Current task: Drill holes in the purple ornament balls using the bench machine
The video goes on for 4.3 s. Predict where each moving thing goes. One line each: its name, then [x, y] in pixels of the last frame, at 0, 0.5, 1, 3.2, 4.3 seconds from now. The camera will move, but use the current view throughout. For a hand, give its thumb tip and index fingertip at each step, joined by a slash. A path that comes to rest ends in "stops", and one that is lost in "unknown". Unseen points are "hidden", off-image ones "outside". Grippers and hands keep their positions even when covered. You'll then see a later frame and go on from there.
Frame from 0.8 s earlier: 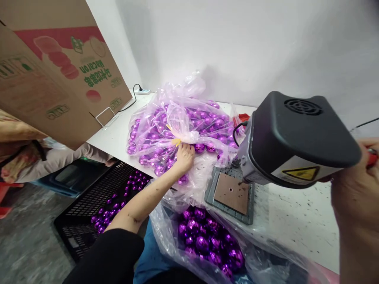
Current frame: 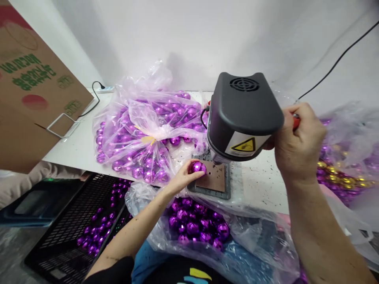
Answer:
drill press lever with red grip: [295, 121] [296, 122] [298, 141] hidden [297, 122]
purple ornament ball: [199, 169] [213, 172] [212, 172] hidden hidden
left hand: [205, 171]/[202, 162] [217, 179]/[214, 165] [218, 177]/[215, 165] [172, 155]/[171, 147] [201, 173]/[198, 163]
right hand: [278, 107]/[274, 121] [279, 108]/[274, 121] [274, 135]/[274, 134] unknown

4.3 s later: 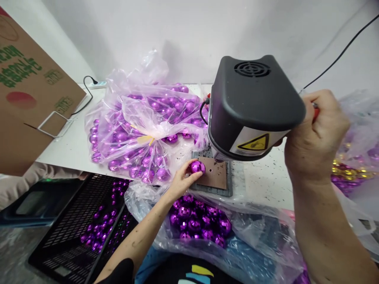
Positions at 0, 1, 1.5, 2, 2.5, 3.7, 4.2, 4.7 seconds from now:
drill press lever with red grip: [314, 113] [314, 112] [294, 177] [266, 178] [250, 178] hidden hidden [317, 121]
purple ornament ball: [198, 168] [212, 168] [214, 168] [213, 169] [213, 168] hidden hidden hidden
purple ornament ball: hidden hidden hidden hidden hidden hidden [165, 156] [169, 147]
left hand: [201, 171]/[198, 160] [218, 172]/[214, 162] [218, 172]/[215, 162] [217, 173]/[215, 162] [219, 173]/[215, 161] [172, 184]/[173, 168] [163, 177]/[173, 168] [171, 154]/[174, 143]
right hand: [300, 94]/[286, 113] [299, 97]/[286, 112] [271, 168]/[273, 165] unknown

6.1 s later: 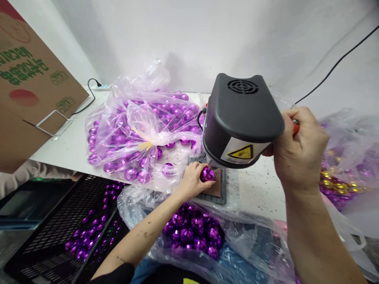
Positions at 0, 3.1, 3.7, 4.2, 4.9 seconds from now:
purple ornament ball: hidden [180, 165] [188, 176] [202, 174] [206, 173]
left hand: [212, 181]/[209, 168] [182, 173]/[183, 158] [183, 170]/[191, 164] [206, 181]/[203, 166] [210, 177]/[208, 166]
right hand: [279, 112]/[271, 126] [271, 116]/[268, 124] [278, 114]/[272, 127] stops

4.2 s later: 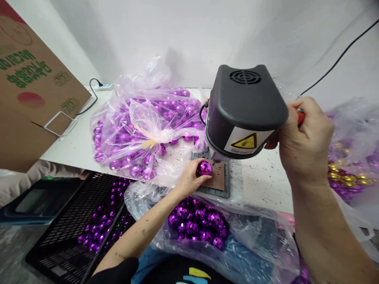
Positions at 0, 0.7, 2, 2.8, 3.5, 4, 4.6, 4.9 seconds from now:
drill press lever with red grip: [300, 118] [300, 116] [270, 188] [286, 154] [302, 119] [298, 118] stops
purple ornament ball: hidden hidden hidden hidden [195, 142] [182, 145] [200, 168] [207, 168]
left hand: [209, 176]/[206, 161] [214, 171]/[211, 160] [217, 176]/[214, 164] [218, 176]/[214, 162] [193, 143]/[197, 142] [189, 150]/[189, 141] [206, 175]/[201, 159] [210, 175]/[209, 161]
right hand: [281, 102]/[275, 116] [283, 102]/[276, 116] [253, 178]/[250, 178] unknown

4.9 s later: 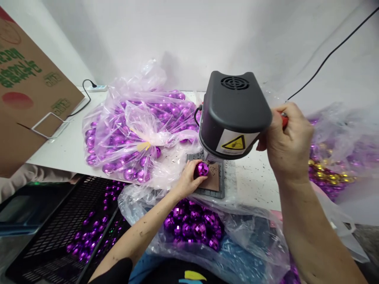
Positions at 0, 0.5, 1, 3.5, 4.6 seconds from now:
drill press lever with red grip: [284, 121] [284, 119] [269, 178] [287, 121] [284, 121]
left hand: [206, 176]/[204, 162] [213, 176]/[209, 162] [212, 175]/[209, 165] [160, 150]/[164, 150] [195, 164]/[195, 159]
right hand: [270, 106]/[264, 121] [268, 106]/[263, 120] [251, 171]/[253, 168] [267, 111]/[263, 119] [264, 107]/[263, 119]

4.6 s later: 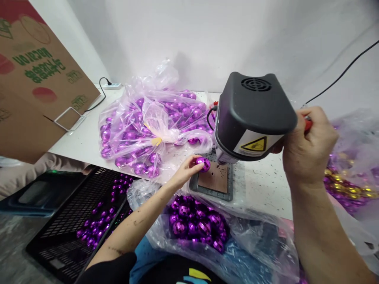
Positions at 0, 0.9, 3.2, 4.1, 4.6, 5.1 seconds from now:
purple ornament ball: [203, 164] [215, 171] hidden hidden hidden hidden
purple ornament ball: hidden hidden hidden [181, 150] [200, 165] [210, 168]
left hand: [205, 164]/[204, 159] [221, 177]/[219, 164] [167, 190]/[164, 174] [183, 155]/[184, 146] [203, 165]/[202, 160] [214, 175]/[211, 162]

